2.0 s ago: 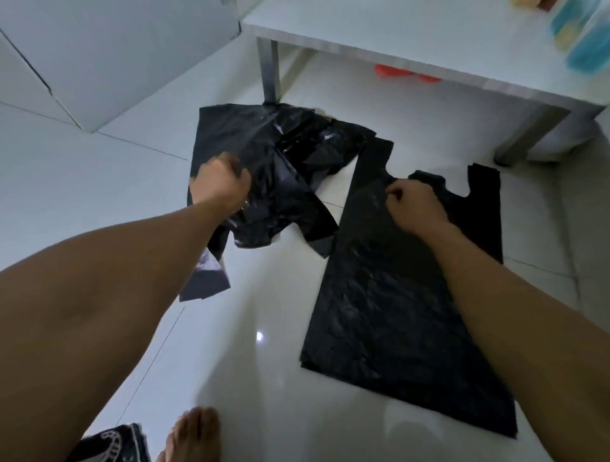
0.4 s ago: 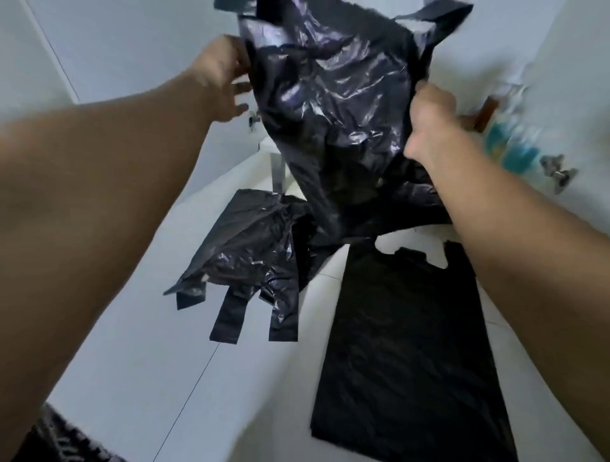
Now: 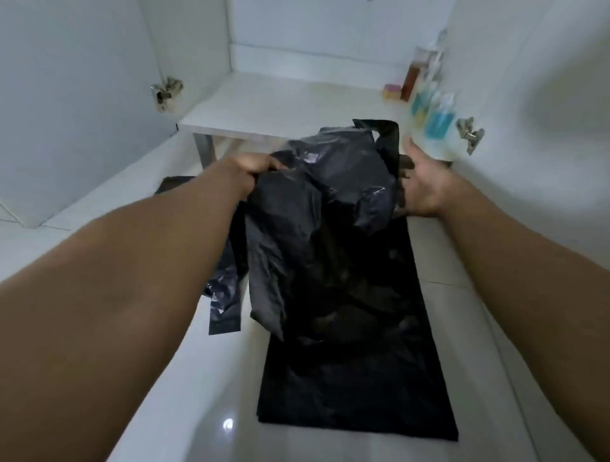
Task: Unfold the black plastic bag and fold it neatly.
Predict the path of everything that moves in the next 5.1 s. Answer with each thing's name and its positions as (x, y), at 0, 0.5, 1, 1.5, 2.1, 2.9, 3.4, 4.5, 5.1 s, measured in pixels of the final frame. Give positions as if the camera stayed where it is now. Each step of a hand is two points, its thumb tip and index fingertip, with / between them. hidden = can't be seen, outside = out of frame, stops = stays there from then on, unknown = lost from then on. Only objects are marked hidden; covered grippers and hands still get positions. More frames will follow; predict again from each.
black plastic bag: (324, 233) (348, 325) (352, 321) (352, 318) (351, 327) (347, 329) (351, 324) (352, 312) (352, 312)
left hand: (285, 178)/(290, 187) (299, 250)/(296, 247) (308, 244)/(300, 223) (308, 238)/(306, 224) (312, 233)/(308, 204) (328, 251)/(313, 231) (345, 265)/(327, 244) (334, 351)/(318, 305) (333, 361)/(324, 321)
right hand: (397, 138)/(375, 167) (391, 268)/(393, 270) (400, 263)/(404, 263) (411, 254)/(412, 259) (405, 263)/(402, 242) (375, 264)/(383, 255) (382, 250)/(389, 241) (365, 349)/(369, 331) (351, 350)/(348, 335)

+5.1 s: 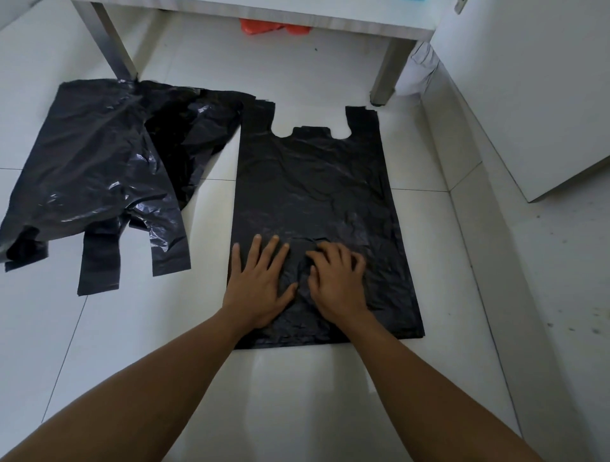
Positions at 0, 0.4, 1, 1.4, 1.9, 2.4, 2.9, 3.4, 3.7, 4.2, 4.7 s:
left hand: (297, 282)/(285, 243) (299, 285)/(282, 244) (277, 204)/(259, 183) (278, 208)/(261, 176) (281, 208)/(260, 176) (282, 208)/(261, 175) (282, 209)/(260, 176) (279, 205)/(260, 174) (279, 204)/(260, 167) (144, 164)/(109, 133) (103, 229)/(89, 221)
right hand: (315, 269)/(312, 255) (418, 266)/(417, 256) (320, 184)/(318, 176) (254, 157)/(252, 156) (271, 116)/(270, 112) (325, 119)/(327, 111) (376, 138)/(382, 133) (321, 198)/(329, 194) (325, 205)/(332, 199) (298, 182)/(298, 176) (153, 199)/(146, 192)

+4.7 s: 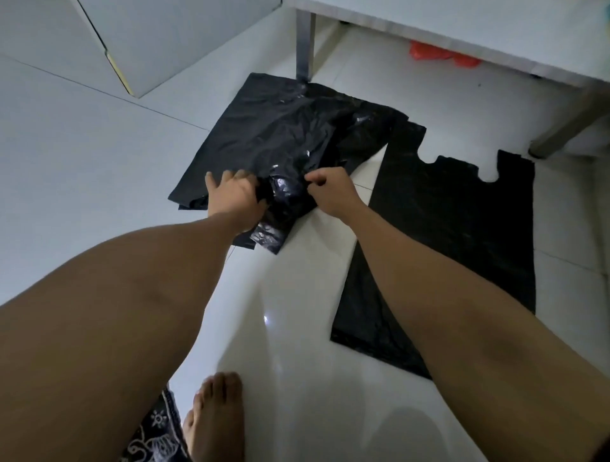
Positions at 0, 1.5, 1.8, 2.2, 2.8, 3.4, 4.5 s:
black plastic bag: (257, 157) (564, 135) (457, 259) (425, 273) (428, 268) (431, 269) (434, 261)
left hand: (265, 199)/(255, 188) (530, 15)/(499, 67) (437, 156)/(430, 160) (410, 174)/(396, 170) (407, 159)/(390, 145) (398, 159)/(402, 156) (415, 156)/(412, 145)
right hand: (312, 187)/(307, 179) outside outside/(584, 179) (547, 197)/(535, 194) (530, 196)/(551, 178) (465, 213)/(480, 206) (466, 214)/(482, 204)

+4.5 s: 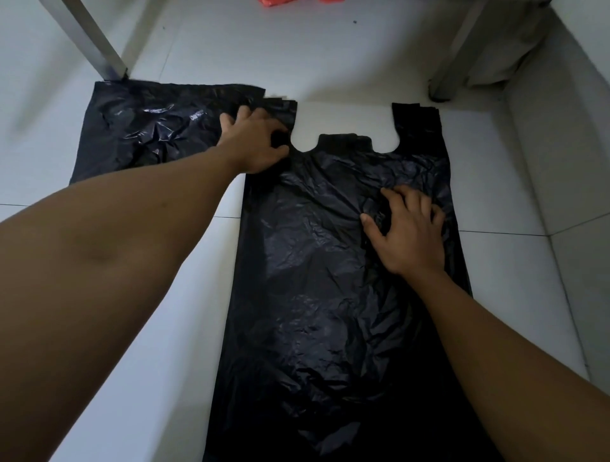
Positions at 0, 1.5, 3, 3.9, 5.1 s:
black plastic bag: (343, 291) (350, 303) stops
left hand: (286, 149)/(283, 132) (317, 363)/(296, 313) (329, 426)/(297, 324) (329, 276)/(303, 226) (336, 289)/(301, 230)
right hand: (366, 213)/(385, 190) (353, 365)/(360, 330) (497, 368)/(491, 339) (367, 277)/(362, 261) (379, 295)/(388, 280)

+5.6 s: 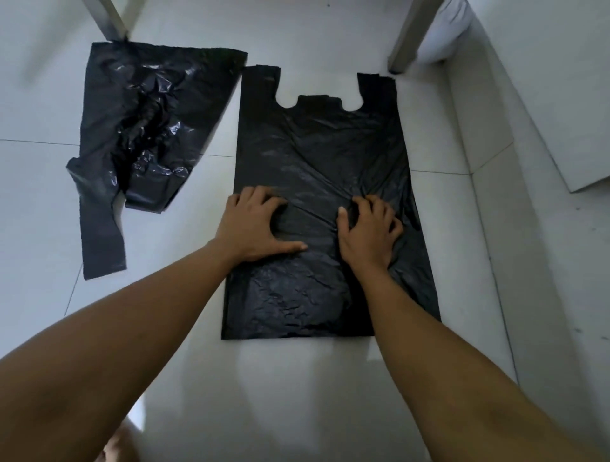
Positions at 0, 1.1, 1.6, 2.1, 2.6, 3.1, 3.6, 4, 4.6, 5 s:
black plastic bag: (148, 124) (148, 124) (138, 141) (94, 88) outside outside (342, 108) (329, 225) (326, 216) (328, 217)
left hand: (304, 244)/(283, 200) (129, 89)/(98, 85) (103, 205)/(103, 192) outside outside unknown
right hand: (343, 209)/(353, 203) (233, 71)/(250, 97) (154, 207)/(162, 193) (145, 92)/(130, 79) outside outside unknown

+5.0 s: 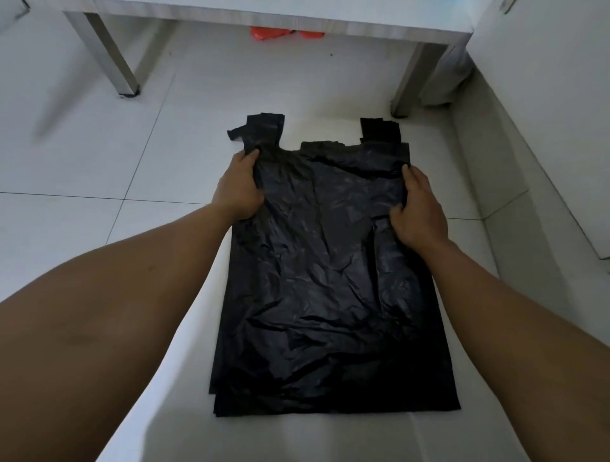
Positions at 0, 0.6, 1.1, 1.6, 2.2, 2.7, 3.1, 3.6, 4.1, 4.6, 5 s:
black plastic bag: (332, 267) (326, 272) (328, 274) (333, 272) (325, 274) (327, 274) (259, 275) (249, 283) (254, 269) stops
stack of flat black plastic bags: (332, 267) (332, 267) (332, 267) (334, 265) (325, 269) (328, 271) (261, 272) (251, 282) (254, 269) stops
left hand: (270, 186)/(258, 153) (298, 243)/(283, 204) (282, 313)/(278, 248) (271, 255)/(238, 244) (252, 243)/(248, 237) (264, 243)/(251, 240) (192, 243)/(177, 245) (183, 246)/(149, 224) (232, 253)/(215, 230) (251, 258)/(215, 226) (255, 260)/(215, 227)
right hand: (395, 202)/(409, 164) (371, 230)/(379, 229) (379, 284)/(393, 259) (416, 280)/(419, 287) (388, 286)/(405, 282) (396, 274)/(404, 276) (331, 281)/(339, 282) (320, 272)/(343, 265) (249, 230)/(243, 224) (289, 173)/(293, 167) (244, 182)/(242, 175)

